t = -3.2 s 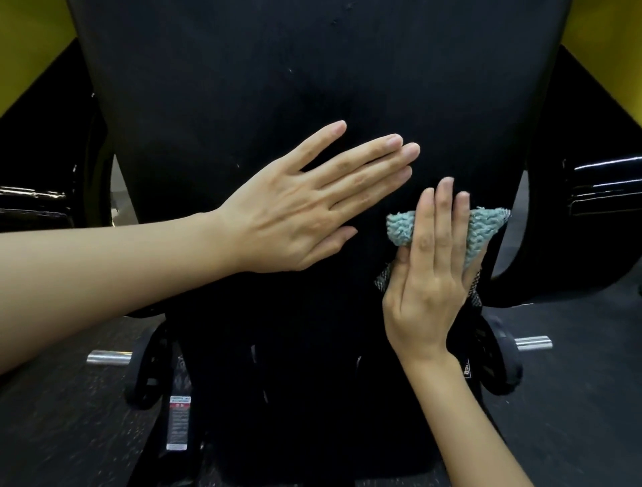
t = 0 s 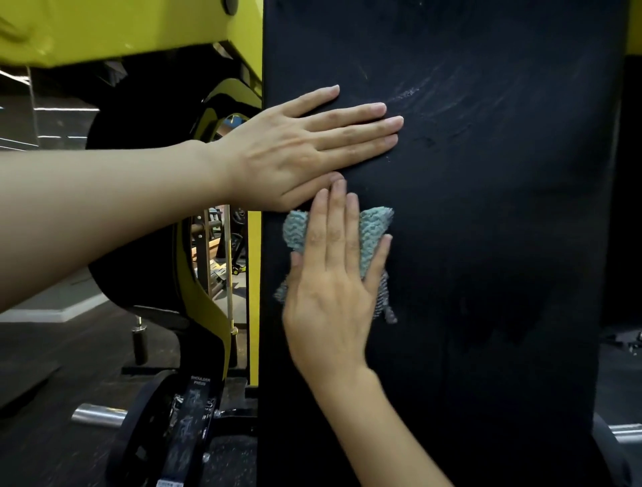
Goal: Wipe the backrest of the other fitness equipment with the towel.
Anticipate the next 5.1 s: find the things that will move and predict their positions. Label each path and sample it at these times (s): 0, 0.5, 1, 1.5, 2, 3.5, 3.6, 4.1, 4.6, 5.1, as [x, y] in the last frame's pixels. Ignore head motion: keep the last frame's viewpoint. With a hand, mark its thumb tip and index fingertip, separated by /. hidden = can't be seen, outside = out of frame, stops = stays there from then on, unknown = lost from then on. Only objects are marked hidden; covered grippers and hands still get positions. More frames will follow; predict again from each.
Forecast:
teal knitted towel: [336, 246] [363, 244] [390, 243] [311, 321] [450, 311] [314, 384] [365, 378] [337, 388] [523, 359] [422, 366]

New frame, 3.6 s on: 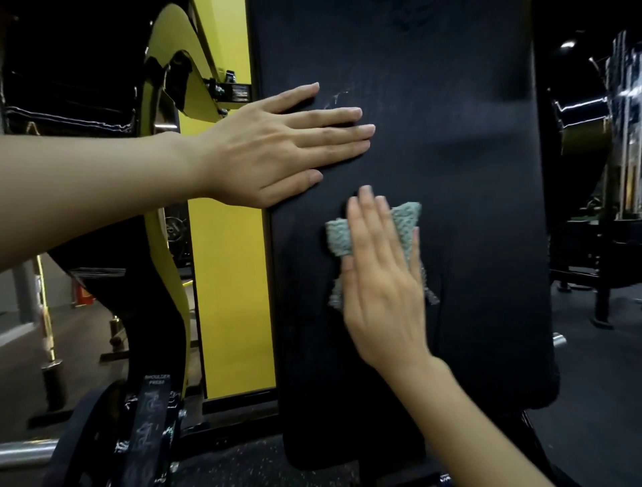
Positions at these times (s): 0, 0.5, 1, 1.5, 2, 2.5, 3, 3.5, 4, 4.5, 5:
teal knitted towel: [377, 241] [351, 259] [498, 212] [422, 230] [523, 221] [500, 202] [522, 237] [522, 149] [521, 252] [525, 196] [512, 297]
left hand: [322, 167]/[365, 132] [341, 175]/[381, 134] [391, 190]/[424, 145] [404, 184]/[431, 143] [408, 179]/[438, 137] [410, 178]/[440, 136] stops
right hand: [351, 253]/[357, 200] [327, 272]/[329, 217] [476, 215]/[481, 171] [398, 244]/[401, 193] [503, 218]/[521, 178] [477, 205]/[483, 159] [499, 243]/[505, 198] [508, 145]/[509, 107] [499, 262]/[502, 214] [508, 196]/[512, 156] [485, 305]/[490, 258]

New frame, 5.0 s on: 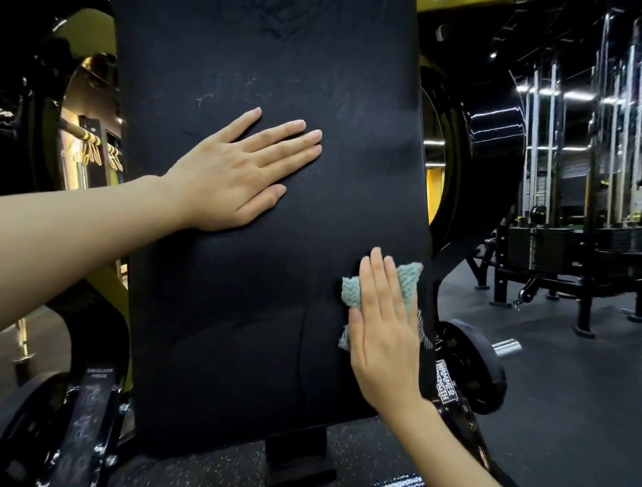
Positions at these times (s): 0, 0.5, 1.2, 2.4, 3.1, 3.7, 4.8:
teal knitted towel: [383, 297] [401, 232] [405, 305] [402, 311] [287, 330] [254, 341] [185, 351]
left hand: [283, 180]/[313, 140] [286, 188]/[317, 145] [298, 221]/[332, 180] [285, 244]/[324, 208] [234, 256]/[282, 227] stops
right hand: [358, 304]/[367, 258] [382, 230]/[392, 191] [385, 304]/[395, 262] [384, 300]/[409, 264] [264, 335]/[273, 288] [225, 338]/[250, 293] [156, 362]/[158, 307]

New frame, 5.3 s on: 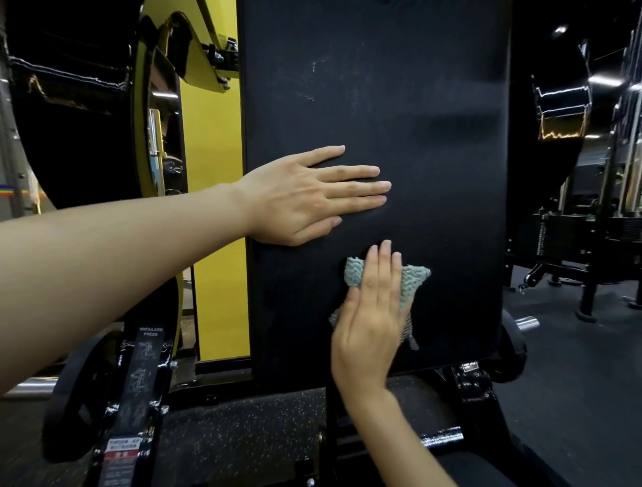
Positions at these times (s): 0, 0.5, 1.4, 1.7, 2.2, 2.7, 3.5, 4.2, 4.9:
teal knitted towel: [382, 291] [305, 316] [286, 348] [382, 339] [322, 348] [410, 302] [454, 330] [435, 332] [496, 262]
left hand: [341, 215]/[383, 190] [341, 215]/[382, 190] [339, 239]/[381, 214] [339, 241]/[381, 214] [350, 250]/[393, 222] [356, 253]/[398, 224] [367, 257]/[406, 227] [389, 269]/[427, 238] [402, 274]/[441, 242]
right hand: [360, 285]/[376, 248] [288, 330]/[278, 286] [262, 367]/[251, 321] [364, 351]/[357, 308] [307, 356]/[294, 317] [393, 306]/[394, 267] [433, 336]/[435, 297] [420, 336]/[413, 301] [482, 261]/[487, 227]

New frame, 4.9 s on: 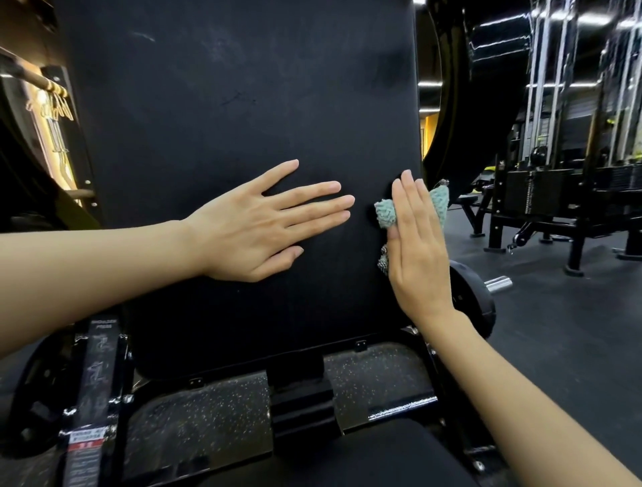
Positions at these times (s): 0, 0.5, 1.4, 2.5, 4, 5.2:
teal knitted towel: [412, 220] [412, 259] [370, 301] [318, 363] outside outside
left hand: [301, 241]/[343, 202] [307, 242]/[348, 201] [309, 263]/[338, 212] [299, 322]/[302, 312] [150, 483]/[162, 440] outside
right hand: [397, 220]/[402, 182] [395, 257]/[400, 217] [360, 307]/[343, 274] [311, 319]/[289, 327] [247, 461]/[221, 448] outside/[206, 485]

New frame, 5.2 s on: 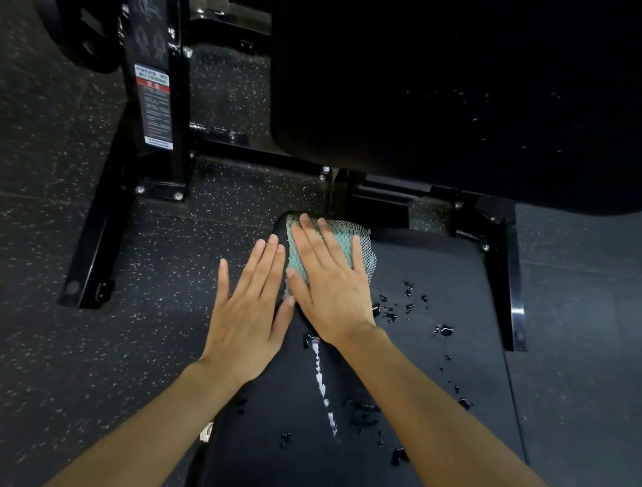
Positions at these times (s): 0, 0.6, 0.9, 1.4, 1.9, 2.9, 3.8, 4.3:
teal knitted towel: [329, 253] [328, 243] [321, 236] [357, 236] [333, 237] [381, 248] [455, 254] [420, 255]
left hand: [290, 293]/[276, 247] [301, 303]/[276, 242] [302, 303]/[278, 242] [303, 302]/[281, 239] [307, 307]/[292, 241] [339, 280]/[343, 231] stops
right hand: [294, 263]/[299, 221] [288, 239]/[302, 203] [300, 242]/[299, 210] [335, 237]/[339, 214] [314, 250]/[313, 220] [356, 237]/[365, 209] [444, 255]/[446, 233] [415, 260]/[408, 234]

